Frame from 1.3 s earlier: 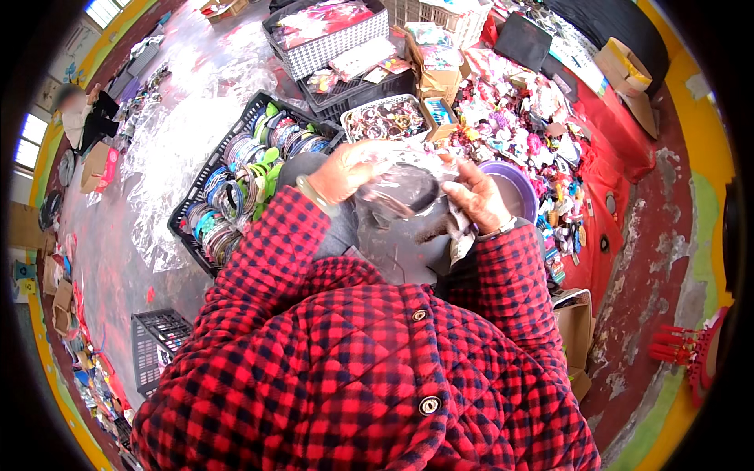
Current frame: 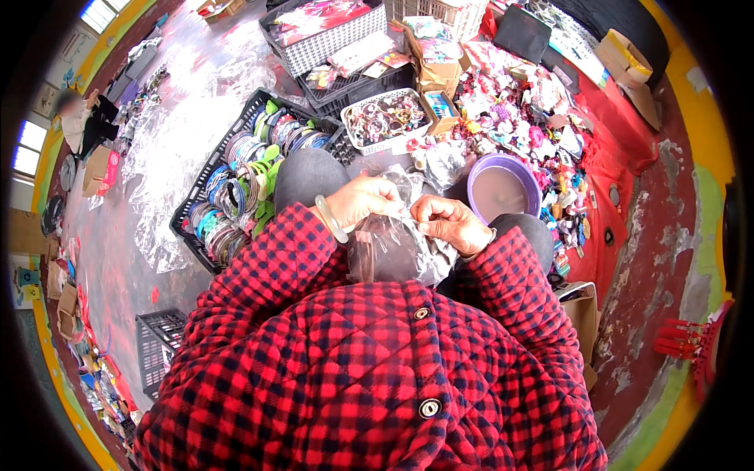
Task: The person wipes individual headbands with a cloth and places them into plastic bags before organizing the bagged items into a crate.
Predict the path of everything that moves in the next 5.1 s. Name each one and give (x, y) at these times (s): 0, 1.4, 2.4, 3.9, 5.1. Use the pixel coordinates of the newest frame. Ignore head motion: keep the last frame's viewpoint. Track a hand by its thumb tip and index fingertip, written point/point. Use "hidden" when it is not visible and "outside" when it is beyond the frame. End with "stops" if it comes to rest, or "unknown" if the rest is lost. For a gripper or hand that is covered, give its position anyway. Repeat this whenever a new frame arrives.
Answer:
clear plastic bag: (391, 241) (395, 243) (387, 235) (397, 233) (385, 189)
bunch of black and white patterned headbands: (386, 235) (392, 238) (385, 230) (393, 231) (382, 194)
stained grey cloth: (439, 257) (452, 256) (457, 268) hidden (433, 239)
left hand: (399, 205)/(400, 208) (412, 204)/(413, 213) (385, 183)/(386, 193) (400, 189)/(400, 195) (411, 221)/(420, 203)
right hand: (421, 229)/(428, 230) (429, 231)/(430, 227) (443, 243)/(444, 242) (442, 215)/(439, 206) (422, 203)/(423, 212)

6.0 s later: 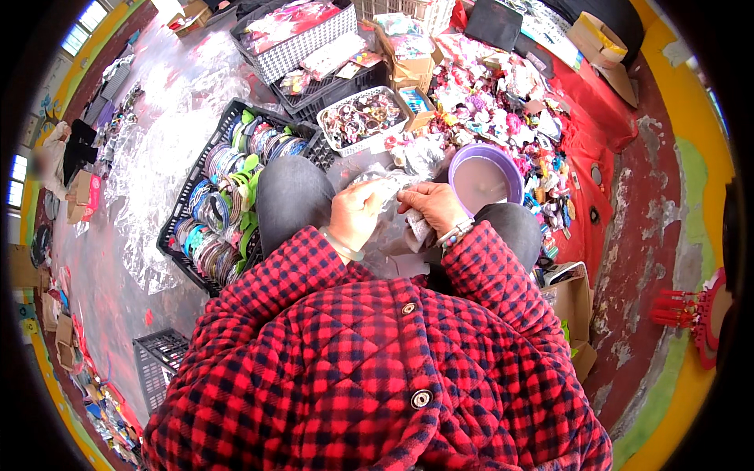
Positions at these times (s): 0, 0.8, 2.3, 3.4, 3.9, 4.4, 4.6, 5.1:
clear plastic bag: (383, 194) (380, 192) (394, 209) (379, 218) (385, 208) (374, 228) (373, 239) (340, 231)
bunch of black and white patterned headbands: (375, 191) (375, 192) (388, 205) (379, 215) (379, 205) (364, 222) (359, 232) (277, 266)
stained grey cloth: (418, 232) hidden (422, 224) (432, 239) (425, 237) (451, 258) (461, 266) (512, 219)
left hand: (381, 191)/(386, 181) (389, 195)/(394, 188) (393, 192)/(394, 182) (381, 206)/(385, 194) (382, 194)/(383, 184) (363, 232)/(368, 221) (353, 242)/(359, 232) (257, 243)/(260, 234)
right hand: (402, 193)/(402, 202) (409, 198)/(414, 201) (411, 191)/(411, 198) (416, 194)/(416, 204) (401, 200)/(420, 205) (415, 233)/(429, 247) (421, 247)/(438, 257) (500, 190)/(512, 203)

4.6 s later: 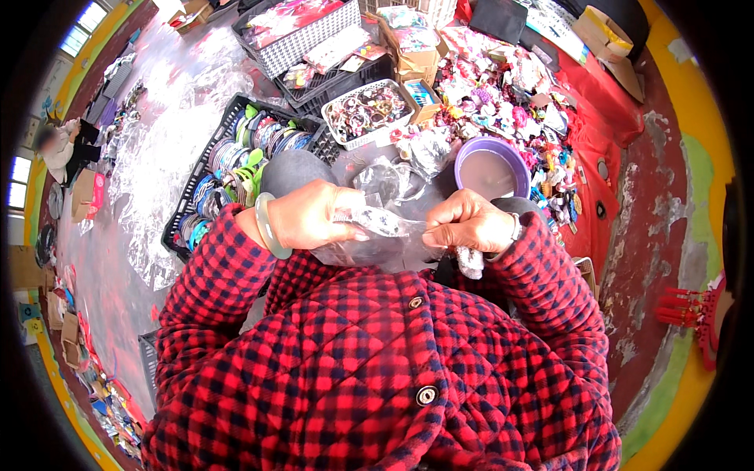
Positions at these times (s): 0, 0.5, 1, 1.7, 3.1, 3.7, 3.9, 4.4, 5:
clear plastic bag: (379, 233) (346, 226) (319, 188) (407, 87) (366, 133) (349, 124) (344, 125) (361, 130) (368, 143)
bunch of black and white patterned headbands: (365, 226) (282, 261) (274, 222) (402, 152) (388, 180) (390, 180) (390, 181) (394, 175) (406, 174)
stained grey cloth: (469, 261) (520, 214) (474, 209) (446, 210) (442, 220) (440, 222) (443, 221) (449, 226) (452, 227)
left hand: (360, 237)/(365, 227) (261, 238)/(265, 229) (235, 217)/(239, 207) (320, 142)/(309, 115) (319, 106)/(326, 98) (273, 107)/(289, 106) (271, 112)/(278, 91) (308, 109)/(298, 76) (338, 144)/(333, 141)
right hand: (428, 242)/(445, 252) (508, 184)/(520, 197) (478, 140)/(468, 160) (431, 152)/(420, 153) (417, 175)/(414, 184) (421, 174)/(416, 184) (420, 177)/(416, 186) (422, 178)/(421, 174) (430, 170)/(435, 171)

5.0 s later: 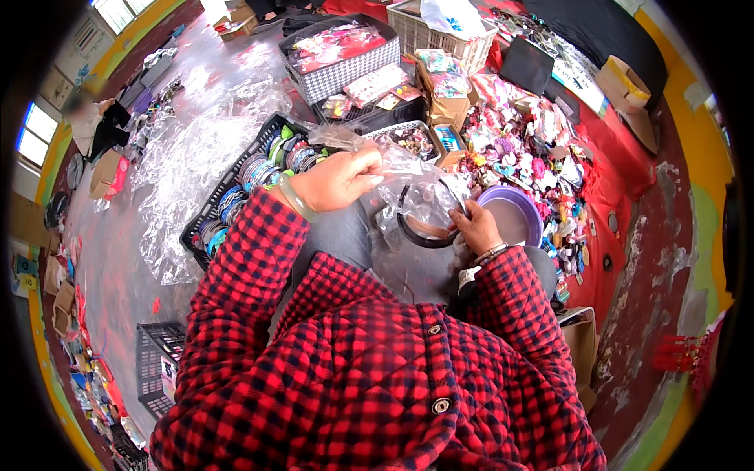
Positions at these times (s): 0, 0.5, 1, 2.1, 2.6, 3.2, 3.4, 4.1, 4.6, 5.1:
clear plastic bag: (401, 183) (381, 193) (384, 209) (430, 150) (418, 139) (399, 147) (400, 148) (411, 148) (421, 156) (438, 182)
bunch of black and white patterned headbands: (430, 214) (419, 220) (422, 238) (427, 202) (414, 199) (403, 197) (405, 195) (413, 203) (418, 208) (419, 229)
stained grey cloth: (467, 268) (462, 265) (459, 277) (457, 252) (463, 254) (461, 253) (461, 248) (452, 241) (460, 239) (467, 261)
left hand: (377, 180)/(373, 177) (385, 195)/(398, 186) (389, 193)/(397, 206) (391, 193)/(401, 192) (391, 193)/(400, 189) (385, 185)/(392, 183) (379, 181)/(390, 184) (391, 189)/(397, 192) (393, 194)/(400, 201) (397, 205)/(405, 212)
right hand: (452, 213)/(456, 215) (441, 222)/(447, 215) (441, 222)/(443, 217) (454, 203)/(451, 202) (452, 211)/(439, 206) (448, 212)/(448, 211) (454, 206)/(453, 211) (454, 212)/(456, 188) (468, 195)/(462, 198) (458, 203)/(450, 209)

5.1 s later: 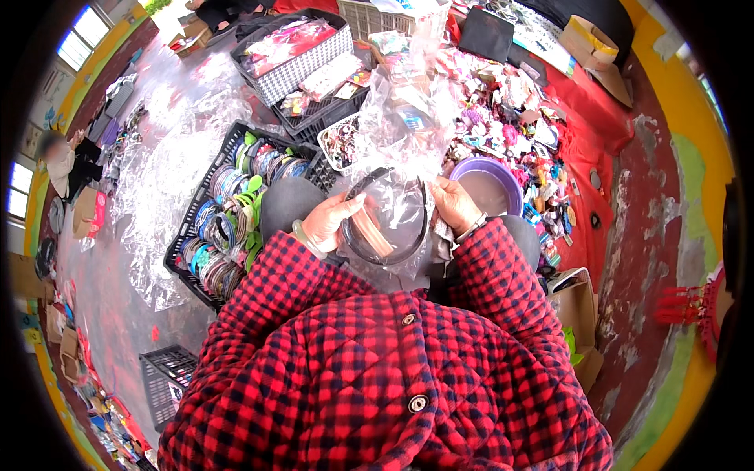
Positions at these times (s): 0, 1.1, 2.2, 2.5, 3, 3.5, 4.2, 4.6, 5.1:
clear plastic bag: (398, 165) (400, 196) (369, 181) (373, 188) (377, 206) (387, 214) (408, 187) (418, 184) (433, 195)
bunch of black and white patterned headbands: (385, 215) (373, 215) (348, 204) (350, 205) (359, 236) (366, 239) (364, 215) (382, 199) (395, 197)
stained grey cloth: (442, 240) (451, 240) (439, 249) (433, 250) (433, 242) (438, 253) (430, 249) (425, 246) (433, 240)
left hand: (358, 195)/(369, 200) (349, 199)/(358, 178) (323, 187)/(327, 166) (316, 182)/(320, 163) (343, 208)/(355, 196) (355, 213)/(366, 196) (348, 198)/(349, 174) (361, 216)/(376, 188) (373, 219)/(375, 189)
right hand: (423, 183)/(416, 190) (443, 177)/(442, 179) (403, 206)/(415, 161) (405, 214)/(399, 194) (409, 199)/(410, 200) (414, 197)/(411, 192) (409, 202)/(410, 197) (402, 194)/(401, 197) (430, 181)/(426, 183)

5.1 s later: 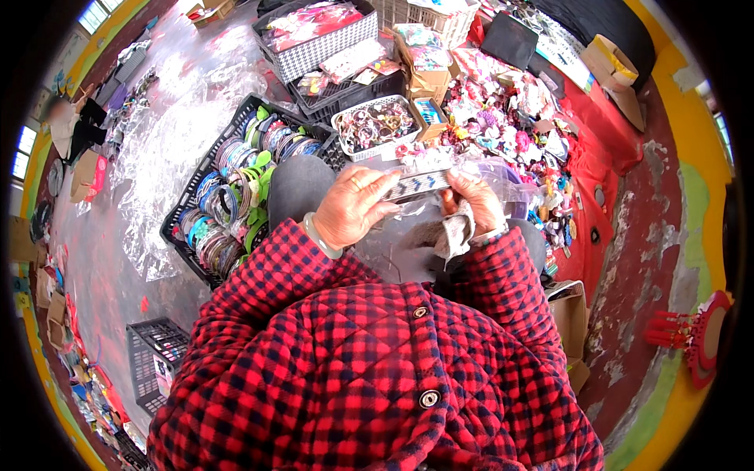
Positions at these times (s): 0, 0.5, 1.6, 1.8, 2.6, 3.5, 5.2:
clear plastic bag: (454, 188) (425, 189) (426, 172) (427, 163) (153, 90) hidden hidden
bunch of black and white patterned headbands: (416, 186) (439, 170) (390, 252) (366, 257) (375, 242) (412, 192) (413, 197)
stained grey cloth: (448, 233) (463, 226) (460, 263) (444, 261) (427, 254) (453, 227) (439, 234)
left hand: (391, 205)/(398, 175) (359, 179)/(359, 182) (387, 182)/(405, 161) (388, 165)/(404, 142) (123, 119)/(129, 122) (389, 189)/(395, 188) (411, 238)/(429, 211)
right hand: (452, 174)/(447, 176) (496, 158)/(484, 176) (451, 199)/(434, 217) (415, 204)/(407, 224) (405, 198)/(396, 211) (470, 161)/(446, 164) (441, 175)/(425, 180)

